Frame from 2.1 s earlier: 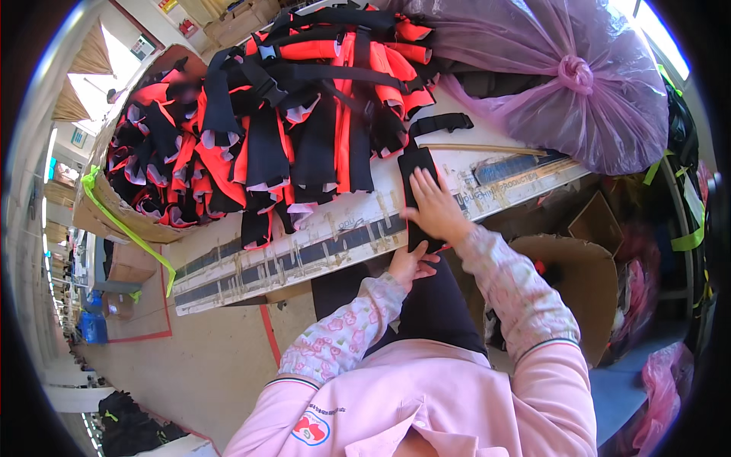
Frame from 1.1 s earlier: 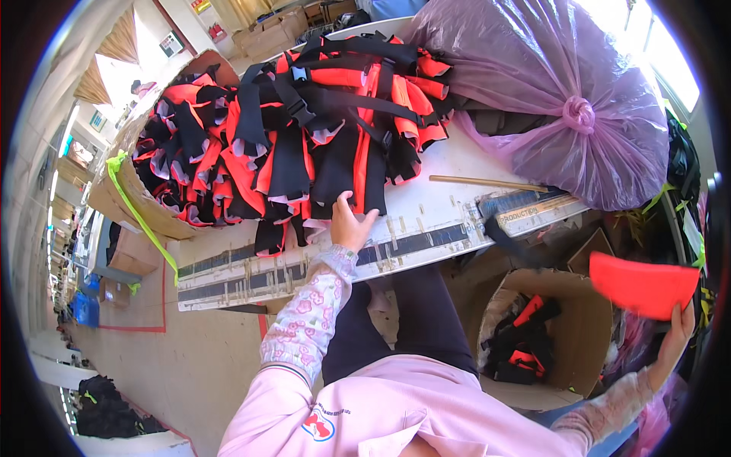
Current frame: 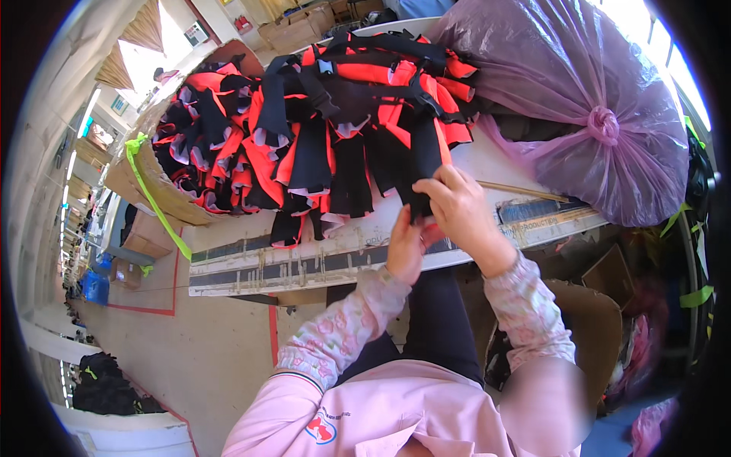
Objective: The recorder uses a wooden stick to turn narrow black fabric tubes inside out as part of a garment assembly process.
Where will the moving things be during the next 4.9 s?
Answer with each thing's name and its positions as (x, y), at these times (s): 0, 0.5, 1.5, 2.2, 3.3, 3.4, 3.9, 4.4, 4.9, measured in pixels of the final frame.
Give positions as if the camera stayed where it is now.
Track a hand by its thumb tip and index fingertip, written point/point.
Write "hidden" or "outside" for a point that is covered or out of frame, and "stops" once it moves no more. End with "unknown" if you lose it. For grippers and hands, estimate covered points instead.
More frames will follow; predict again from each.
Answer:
wooden stick: (514, 190) (514, 190) (514, 190) (514, 190) (500, 191) (504, 182) (483, 336) (472, 304) (464, 299)
black and orange fabric pouch: (428, 166) (456, 239) (444, 239) (437, 235) (450, 243) stops
left hand: (422, 217)/(423, 200) (440, 275)/(440, 267) (442, 279)/(448, 275) (441, 273)/(449, 262) (447, 273)/(459, 269) (448, 274)/(459, 271) (452, 269)/(465, 272) (456, 272)/(464, 282) (460, 273)/(467, 282)
right hand: (439, 197)/(427, 183) (462, 273)/(455, 264) (463, 281)/(453, 245) (437, 243)/(445, 207) (546, 206)/(544, 200) (547, 211)/(546, 206) (514, 377)/(507, 380) (479, 321)/(475, 336) (465, 284)/(459, 300)

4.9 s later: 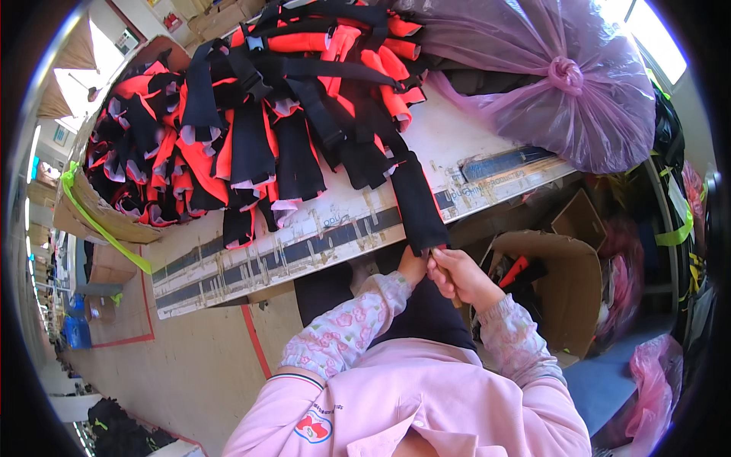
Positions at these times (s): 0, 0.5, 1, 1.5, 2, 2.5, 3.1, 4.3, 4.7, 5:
wooden stick: (442, 268) (449, 277) (443, 263) (482, 280) (463, 145) stops
black and orange fabric pouch: (418, 205) (425, 203) (427, 203) (400, 207) (404, 211) (412, 216) (407, 214) (419, 187) (436, 195) (428, 200)
gray foam insert: hidden hidden hidden hidden hidden hidden (463, 75) (510, 235) (442, 252) hidden
left hand: (431, 240)/(439, 248) (432, 237)/(440, 248) (428, 237)/(436, 247) (415, 246)/(428, 253) (418, 254)/(425, 258) (420, 260)/(427, 261) (420, 262)/(423, 258) (424, 222)/(440, 226) (448, 229)/(458, 226) (450, 251)/(455, 248)
right hand: (440, 253)/(436, 271) (454, 306)/(447, 319) (443, 271)/(436, 284) (520, 294)/(522, 296) (501, 133)/(504, 131) (469, 80)/(474, 88) (468, 77)/(462, 76) (555, 241)/(556, 222) (466, 267)/(458, 251) (451, 258)/(452, 257)

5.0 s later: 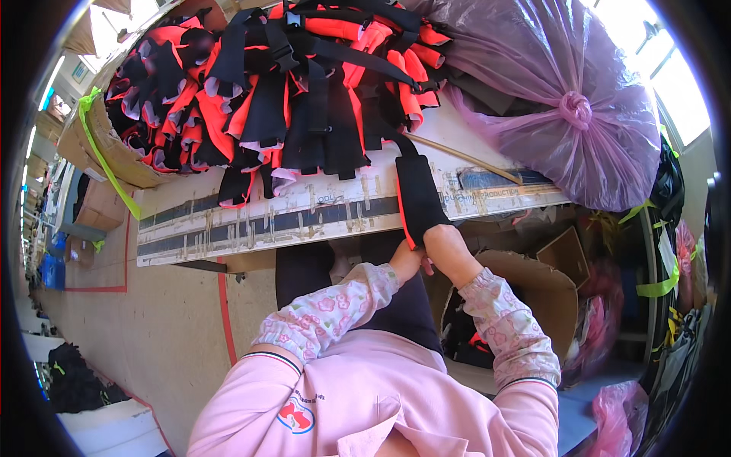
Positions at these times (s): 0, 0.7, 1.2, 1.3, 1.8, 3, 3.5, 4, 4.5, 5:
black and orange fabric pouch: (420, 199) (405, 191) (392, 194) (408, 193) (395, 190) (383, 195) (391, 198) (508, 346) hidden hidden
black and orange fabric pouch: hidden hidden hidden hidden (347, 139) (347, 139) (347, 139) (347, 129) (372, 191) (394, 208)
left hand: (433, 250)/(438, 249) (412, 239)/(414, 233) (398, 242)/(400, 238) (398, 241)/(400, 238) (402, 230)/(405, 235) (393, 242)/(394, 244) (399, 252)/(400, 255) (348, 168)/(338, 139) (387, 244)/(393, 231) (383, 262)/(386, 245)
right hand: (433, 257)/(434, 256) (397, 239)/(400, 244) (382, 244)/(386, 244) (382, 239)/(383, 241) (413, 226)/(403, 205) (365, 202)/(380, 167) (404, 220)/(423, 195) (515, 345)/(524, 331) (410, 203)/(417, 183) (401, 192)/(398, 177)

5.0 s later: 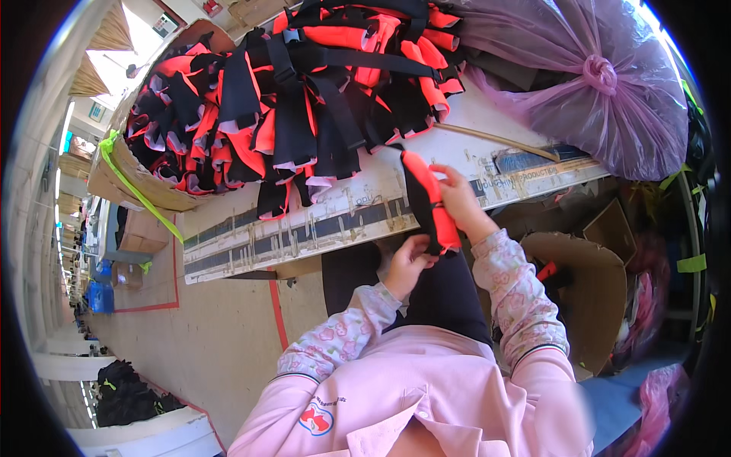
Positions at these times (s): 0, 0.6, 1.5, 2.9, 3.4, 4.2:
wooden stick: (498, 139) (498, 139) (498, 139) (489, 136) (492, 192) (438, 241)
black and orange fabric pouch: (431, 203) (406, 192) (406, 190) (418, 191) (415, 195) (412, 192)
left hand: (426, 258)/(428, 240) (420, 233)/(425, 226) (407, 228)/(424, 230) (424, 229)/(433, 225) (429, 230)/(439, 228) (438, 231)/(451, 236)
right hand: (436, 185)/(431, 170) (438, 211)/(429, 181) (439, 231)/(429, 204) (528, 158)/(528, 141) (537, 247)/(536, 253) (450, 250)/(450, 264)

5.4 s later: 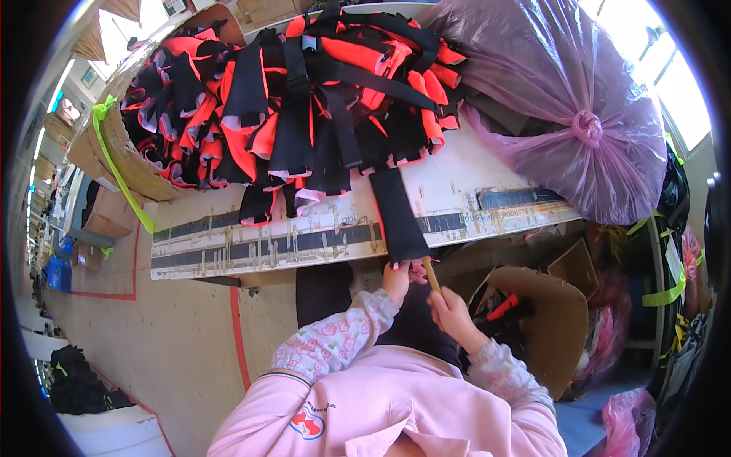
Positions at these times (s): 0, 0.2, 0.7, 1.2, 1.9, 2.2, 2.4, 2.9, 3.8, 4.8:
wooden stick: (432, 278) (449, 296) (489, 173) stops
black and orange fabric pouch: (399, 215) (384, 215) (387, 222) (391, 217) (404, 209) (403, 207) (414, 212) (421, 219) (424, 215) (397, 211)
gray foam insert: hidden hidden (500, 113) (502, 120) (444, 287) (438, 282) (429, 271) (414, 266) hidden hidden
left hand: (409, 254)/(419, 259) (399, 255)/(411, 259) (400, 261)/(411, 267) (403, 257)/(415, 262) (419, 245)/(430, 244) (417, 243)/(427, 240) (426, 250)/(437, 244) (430, 266)/(433, 261) (433, 259)/(440, 263) (412, 258)/(414, 261)
right hand: (438, 298)/(438, 307) (490, 323)/(497, 322) (521, 139)/(526, 137) (522, 144)/(519, 142) (482, 304)/(467, 285) (476, 304)/(459, 285) (455, 289)/(442, 265) (425, 276)/(423, 262) (437, 267)/(444, 270) (415, 268)/(407, 249)

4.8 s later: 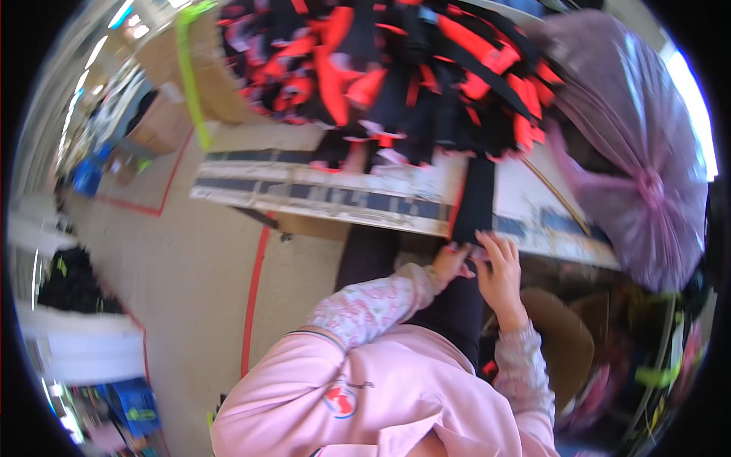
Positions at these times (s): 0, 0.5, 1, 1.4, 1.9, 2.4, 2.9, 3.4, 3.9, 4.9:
wooden stick: (556, 194) (556, 194) (556, 194) (556, 194) (556, 194) (556, 194) (554, 193) (549, 210) (515, 280) (507, 286)
black and orange fabric pouch: (474, 202) (480, 210) (470, 209) (465, 210) (462, 226) (508, 226) (498, 214) (472, 163) (489, 166) (507, 210)
left hand: (470, 252)/(470, 255) (469, 257)/(474, 261) (460, 245)/(463, 253) (459, 262)/(461, 262) (461, 265)/(458, 271) (482, 243)/(495, 259) (504, 218)/(507, 205) (466, 145)/(474, 131) (474, 140)/(482, 131) (515, 213)/(513, 208)
right hand: (478, 260)/(477, 239) (478, 256)/(475, 248) (467, 261)/(467, 255) (448, 235)/(467, 201) (452, 204)/(469, 175) (513, 269)/(519, 258) (572, 232)/(575, 218) (567, 264)/(563, 269) (539, 322)/(532, 327) (509, 287)/(498, 292)

